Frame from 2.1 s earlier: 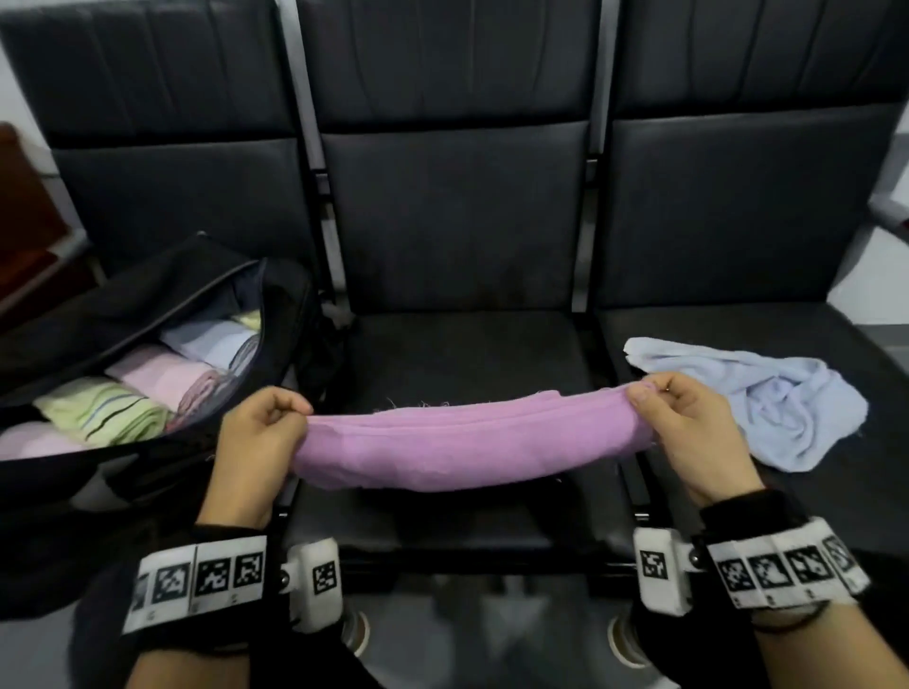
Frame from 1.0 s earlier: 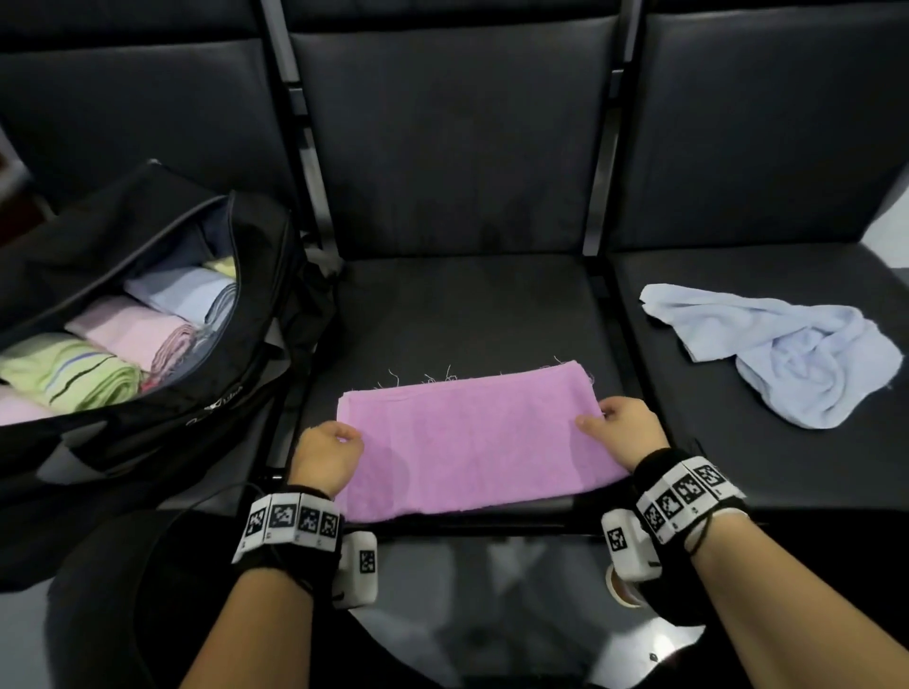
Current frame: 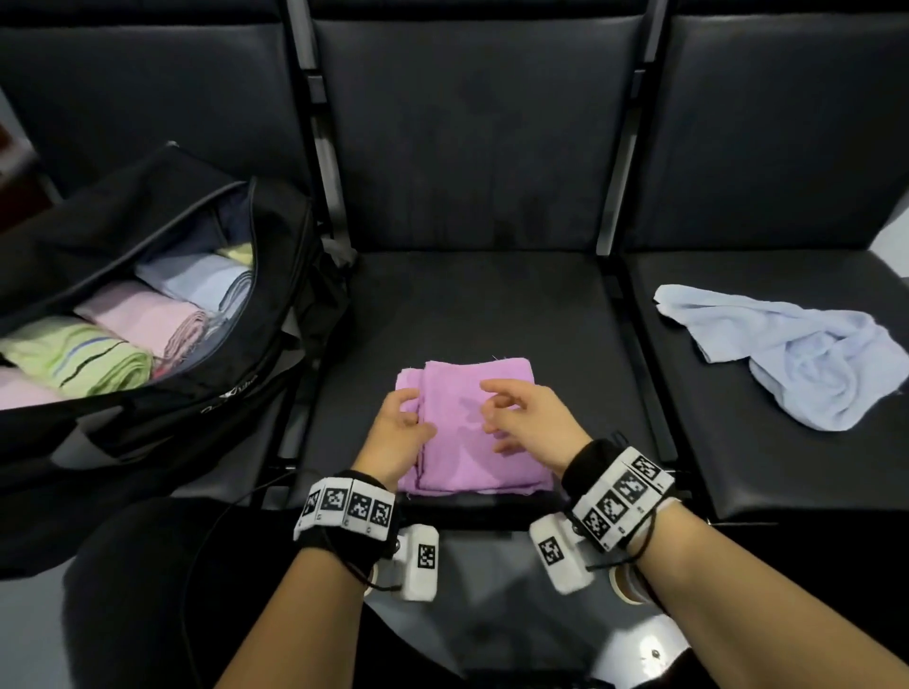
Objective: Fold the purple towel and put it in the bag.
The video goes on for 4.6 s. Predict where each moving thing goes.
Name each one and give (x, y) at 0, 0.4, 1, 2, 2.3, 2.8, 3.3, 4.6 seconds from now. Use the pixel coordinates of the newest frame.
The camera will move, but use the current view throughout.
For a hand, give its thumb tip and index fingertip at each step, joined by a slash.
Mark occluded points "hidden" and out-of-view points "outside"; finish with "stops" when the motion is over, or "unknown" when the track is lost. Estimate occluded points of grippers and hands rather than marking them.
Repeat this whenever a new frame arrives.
purple towel: (472, 426) (463, 424) (457, 425) (463, 412) (479, 408) (500, 442) (494, 430) (201, 293)
left hand: (430, 427)/(422, 398) (410, 436)/(425, 394) (393, 445)/(403, 412) (428, 446)/(444, 436) (421, 450)/(432, 437) (443, 428)/(442, 430) (438, 435)/(430, 401) (191, 294)/(212, 303)
right hand: (489, 411)/(480, 387) (514, 437)/(492, 413) (502, 464)/(480, 449) (524, 473)/(494, 452) (536, 433)/(523, 417) (545, 430)/(555, 414) (531, 414)/(554, 399) (188, 249)/(181, 233)

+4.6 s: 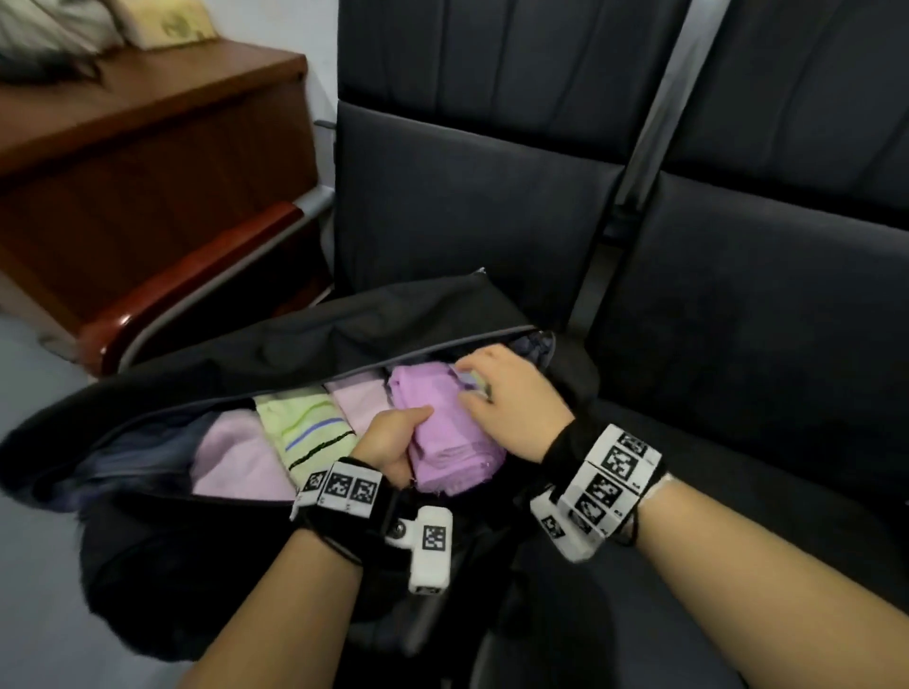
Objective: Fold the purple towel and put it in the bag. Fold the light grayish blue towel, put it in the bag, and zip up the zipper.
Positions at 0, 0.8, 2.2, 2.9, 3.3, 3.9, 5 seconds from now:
purple towel: (445, 423) (441, 402) hidden (432, 429) stops
left hand: (432, 415)/(440, 421) (426, 397)/(404, 367) outside outside outside (691, 685)/(712, 677) (705, 658)/(733, 677)
right hand: (463, 393)/(458, 366) (470, 436)/(463, 395) outside outside outside outside outside

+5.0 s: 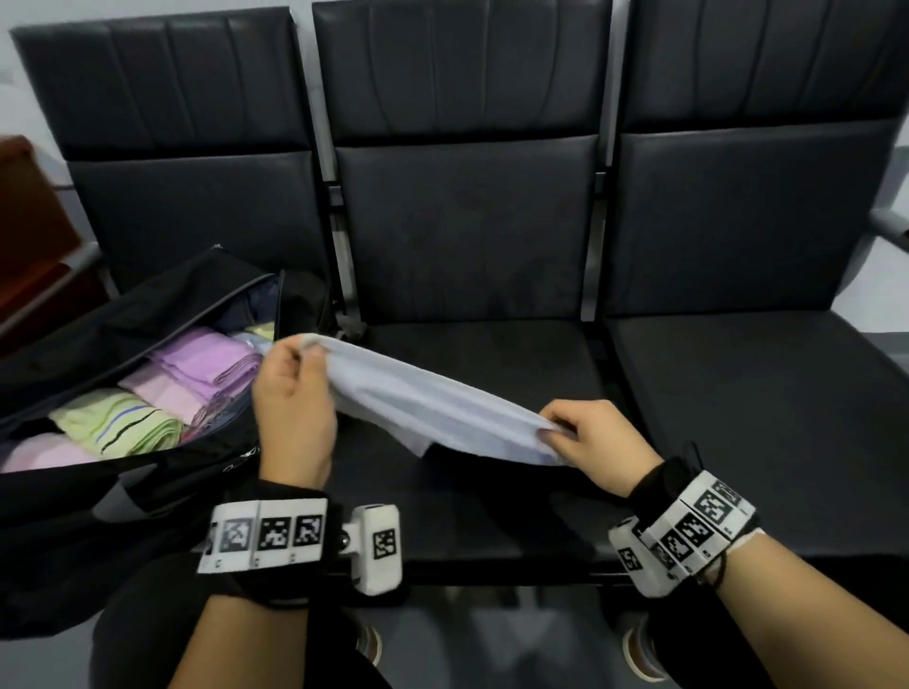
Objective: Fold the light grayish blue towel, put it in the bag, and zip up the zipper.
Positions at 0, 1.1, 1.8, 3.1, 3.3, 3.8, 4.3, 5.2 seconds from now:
light grayish blue towel: (433, 405) (463, 461) (458, 420) (483, 471) (481, 475) (469, 470) (419, 423) (455, 381)
left hand: (313, 347)/(326, 348) (462, 432)/(459, 424) (295, 348)/(300, 359) (469, 385)/(478, 375) (469, 390)/(480, 382) (414, 382)/(436, 378) (278, 337)/(297, 320) (228, 294)/(246, 278)
right hand: (545, 435)/(541, 438) (451, 427)/(481, 425) (606, 399)/(591, 399) (470, 387)/(486, 408) (467, 393)/(482, 410) (492, 448)/(514, 444) (561, 429)/(581, 426) (637, 274)/(644, 257)

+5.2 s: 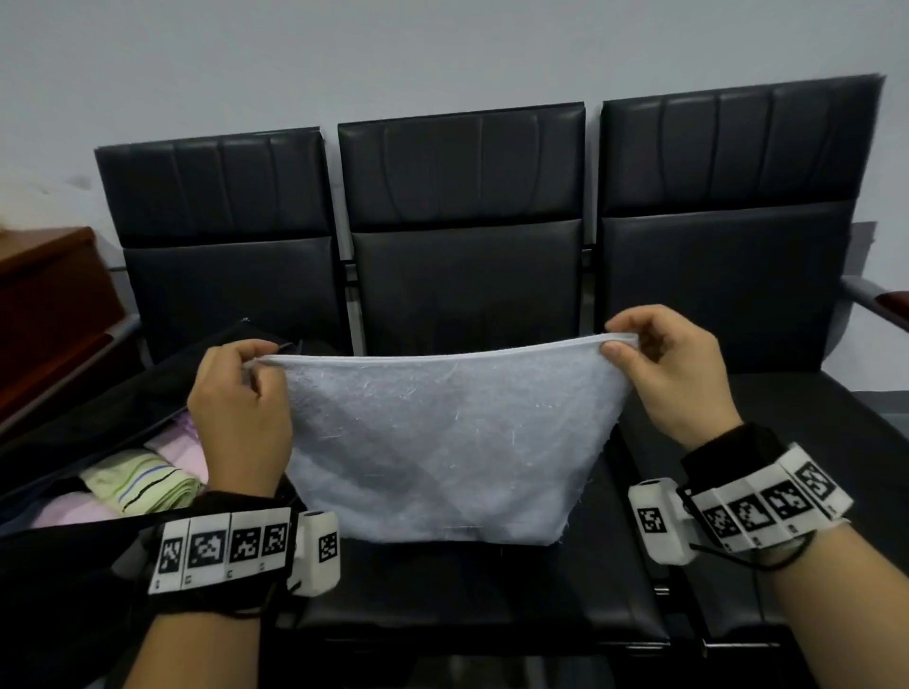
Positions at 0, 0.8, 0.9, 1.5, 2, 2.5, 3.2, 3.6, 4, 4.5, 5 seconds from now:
light grayish blue towel: (447, 440) (457, 399) (464, 443) (481, 532) (479, 531) (508, 533) (450, 536) (448, 533) (450, 526) (451, 518) (457, 521)
left hand: (257, 367)/(273, 353) (298, 395)/(315, 384) (320, 442)/(335, 442) (351, 485)/(366, 482) (366, 528)/(375, 520) (401, 538)/(409, 544) (419, 544)/(414, 511) (396, 547)/(409, 516) (433, 546)/(443, 539) (431, 566)/(445, 544) (413, 553)/(419, 545)
right hand: (604, 346)/(607, 332) (608, 375)/(613, 349) (606, 425)/(606, 401) (595, 466)/(599, 438) (581, 516)/(589, 517) (602, 495)/(594, 486) (469, 532)/(464, 505) (479, 561)/(463, 546) (494, 592)/(470, 578) (512, 547)/(484, 528) (506, 548)/(504, 540)

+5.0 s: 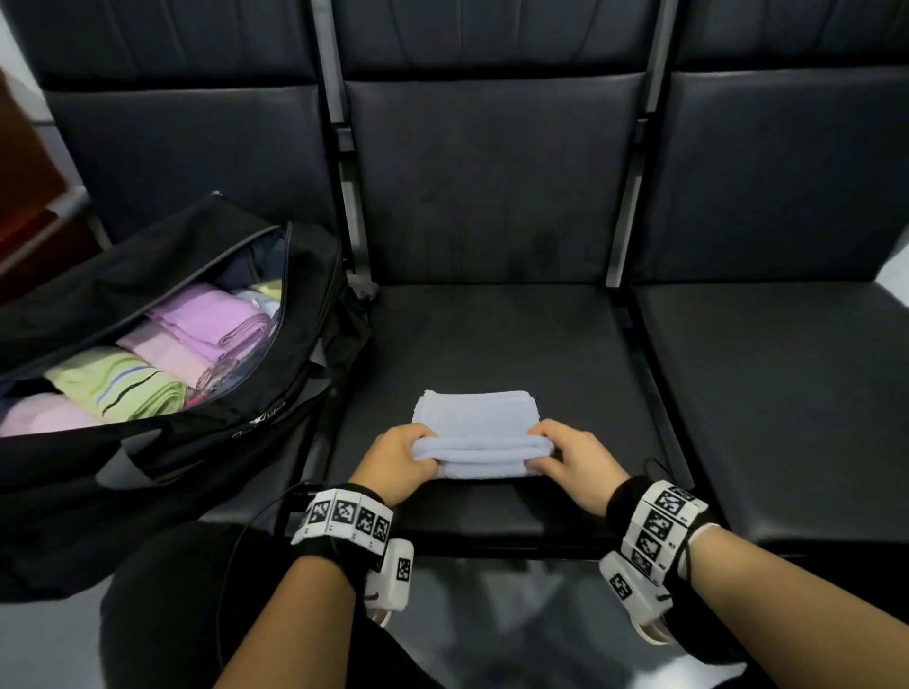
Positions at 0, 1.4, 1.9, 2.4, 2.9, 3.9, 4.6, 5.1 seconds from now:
light grayish blue towel: (480, 435) (442, 408) (250, 346) (130, 344) (121, 348) (1, 355) stops
black duffel bag: (170, 398) (170, 398) (170, 398) (170, 398) (170, 398) (184, 384) (176, 374) (174, 372)
left hand: (431, 465)/(437, 456) (467, 424)/(464, 368) (253, 332)/(252, 321) (108, 333)/(155, 340) (112, 350)/(112, 354) outside outside outside
right hand: (531, 462)/(530, 454) (437, 388)/(423, 370) (272, 366)/(288, 334) (157, 327)/(163, 313) (165, 361)/(161, 341) (52, 419)/(35, 422) outside outside

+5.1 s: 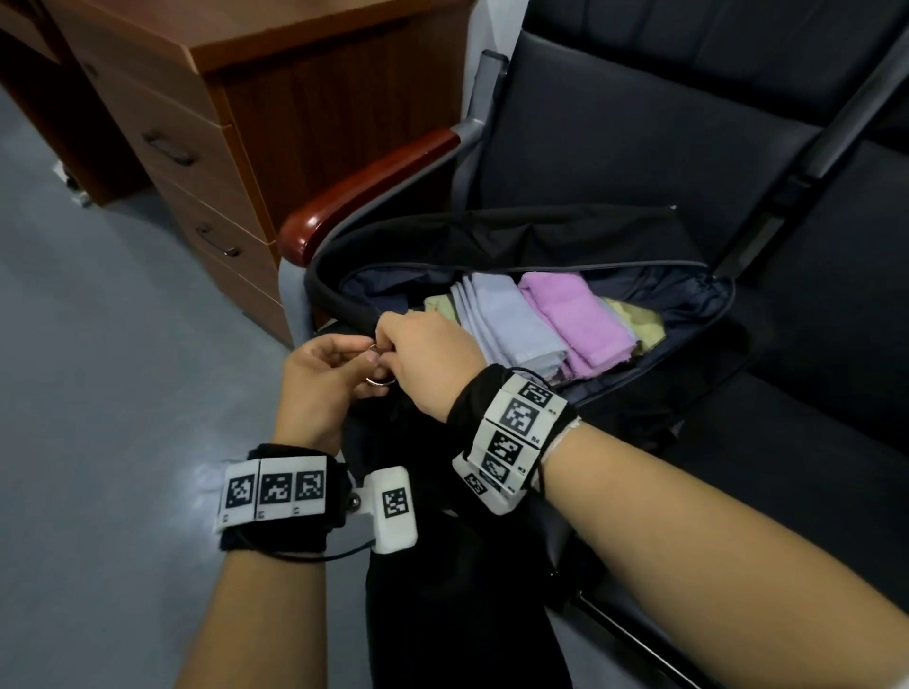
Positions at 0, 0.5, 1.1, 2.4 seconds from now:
black duffel bag: (511, 348) (510, 343) (523, 344) (538, 340)
left hand: (376, 355)/(375, 349) (303, 338)/(306, 332) (494, 351)/(485, 316) (628, 285)/(625, 290)
right hand: (382, 352)/(385, 343) (474, 299)/(483, 316) (519, 317)/(528, 326) (742, 256)/(754, 269)

